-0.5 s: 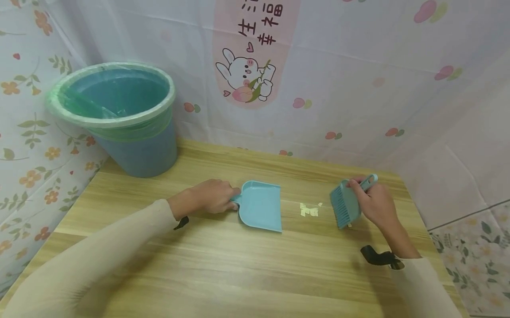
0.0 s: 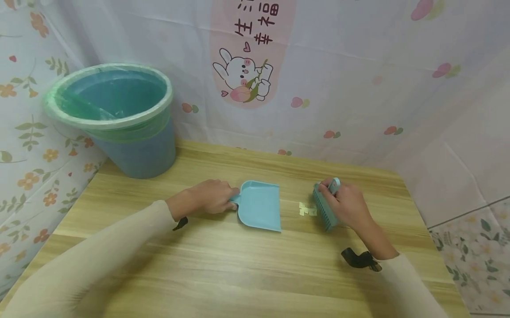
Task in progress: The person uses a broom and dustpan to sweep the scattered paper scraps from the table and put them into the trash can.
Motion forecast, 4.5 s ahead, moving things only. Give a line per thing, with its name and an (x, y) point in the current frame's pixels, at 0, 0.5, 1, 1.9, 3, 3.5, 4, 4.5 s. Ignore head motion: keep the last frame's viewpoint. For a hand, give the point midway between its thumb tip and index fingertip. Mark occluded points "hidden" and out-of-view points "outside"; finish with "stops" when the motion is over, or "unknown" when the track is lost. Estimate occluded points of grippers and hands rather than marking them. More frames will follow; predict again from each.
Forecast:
light blue dustpan: (259, 206) (259, 206) (258, 205) (258, 205) (258, 205) (259, 204) (258, 196) (254, 177)
small light blue hand broom: (326, 203) (319, 201) (318, 207) (284, 201) (306, 200) stops
bunch of yellow paper scraps: (308, 210) (295, 209) (295, 209) (275, 210) (253, 203) (253, 203) (251, 195) (246, 177)
left hand: (236, 205) (236, 205) (237, 203) (237, 202) (237, 203) (238, 203) (235, 196) (227, 178)
right hand: (324, 188) (319, 183) (312, 192) (281, 183) (310, 180) stops

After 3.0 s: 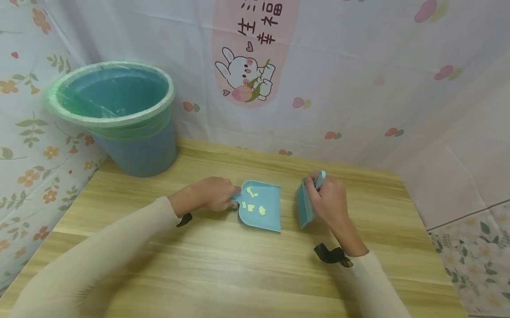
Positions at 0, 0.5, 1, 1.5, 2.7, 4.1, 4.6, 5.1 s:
light blue dustpan: (259, 205) (259, 204) (259, 196) (255, 177) (165, 93) (98, 74) (114, 85) (111, 80)
bunch of yellow paper scraps: (253, 203) (254, 203) (252, 195) (247, 177) (162, 101) (99, 89) (110, 114) hidden
left hand: (238, 203) (238, 202) (236, 195) (229, 177) (132, 101) (62, 87) (69, 78) (67, 74)

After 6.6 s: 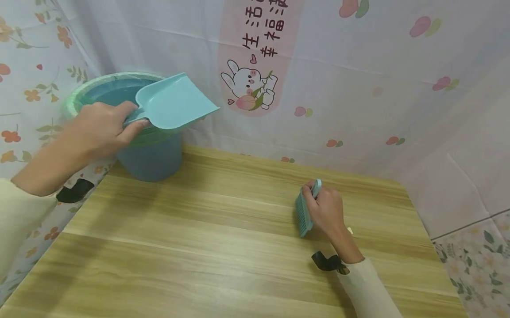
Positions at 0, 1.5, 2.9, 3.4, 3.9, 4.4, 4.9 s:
light blue dustpan: (173, 102) (260, 201) (264, 214) stops
small light blue hand broom: (304, 209) (305, 210) (306, 211) (315, 210) (360, 211) (358, 221) (335, 216)
single yellow paper scrap: (351, 231) (351, 231) (351, 231) (351, 231) (351, 231) (348, 230) (328, 224)
left hand: (140, 119) (231, 199) (242, 212) stops
right hand: (309, 190) (308, 190) (310, 191) (321, 188) (364, 194) (360, 209) (336, 199)

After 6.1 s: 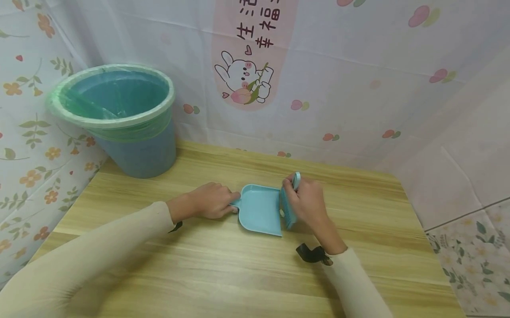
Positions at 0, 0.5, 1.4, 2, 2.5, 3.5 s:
light blue dustpan: (260, 209) (260, 210) (259, 210) (260, 210) (262, 205) (240, 139)
small light blue hand broom: (289, 203) (285, 203) (291, 197) (301, 204) stops
single yellow paper scrap: (282, 213) (277, 213) (261, 213) (262, 212) (265, 209) (245, 145)
left hand: (236, 208) (237, 208) (236, 208) (237, 208) (238, 203) (206, 144)
right hand: (288, 183) (285, 182) (296, 176) (306, 183) stops

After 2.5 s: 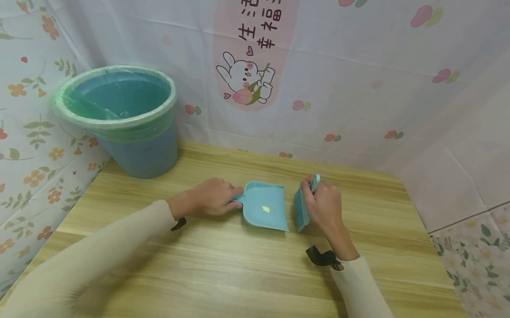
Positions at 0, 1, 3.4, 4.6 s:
light blue dustpan: (264, 206) (241, 140) hidden (164, 98)
single yellow paper scrap: (266, 209) (246, 145) hidden hidden
left hand: (239, 204) (207, 144) unknown

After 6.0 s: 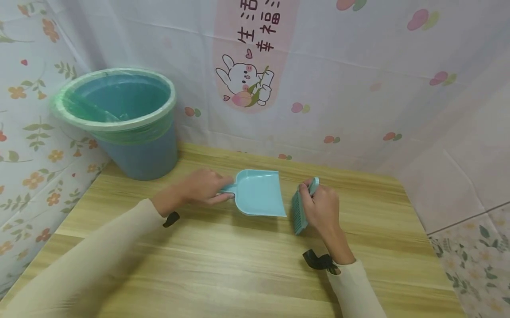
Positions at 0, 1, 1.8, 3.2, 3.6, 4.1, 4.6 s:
light blue dustpan: (258, 193) (265, 207) stops
small light blue hand broom: (301, 208) (302, 207) (301, 207) (275, 209) (271, 208) stops
left hand: (231, 193) (242, 205) (243, 207) (242, 203) stops
right hand: (306, 187) (307, 187) (307, 187) (275, 221) (270, 222) (264, 234) (264, 236)

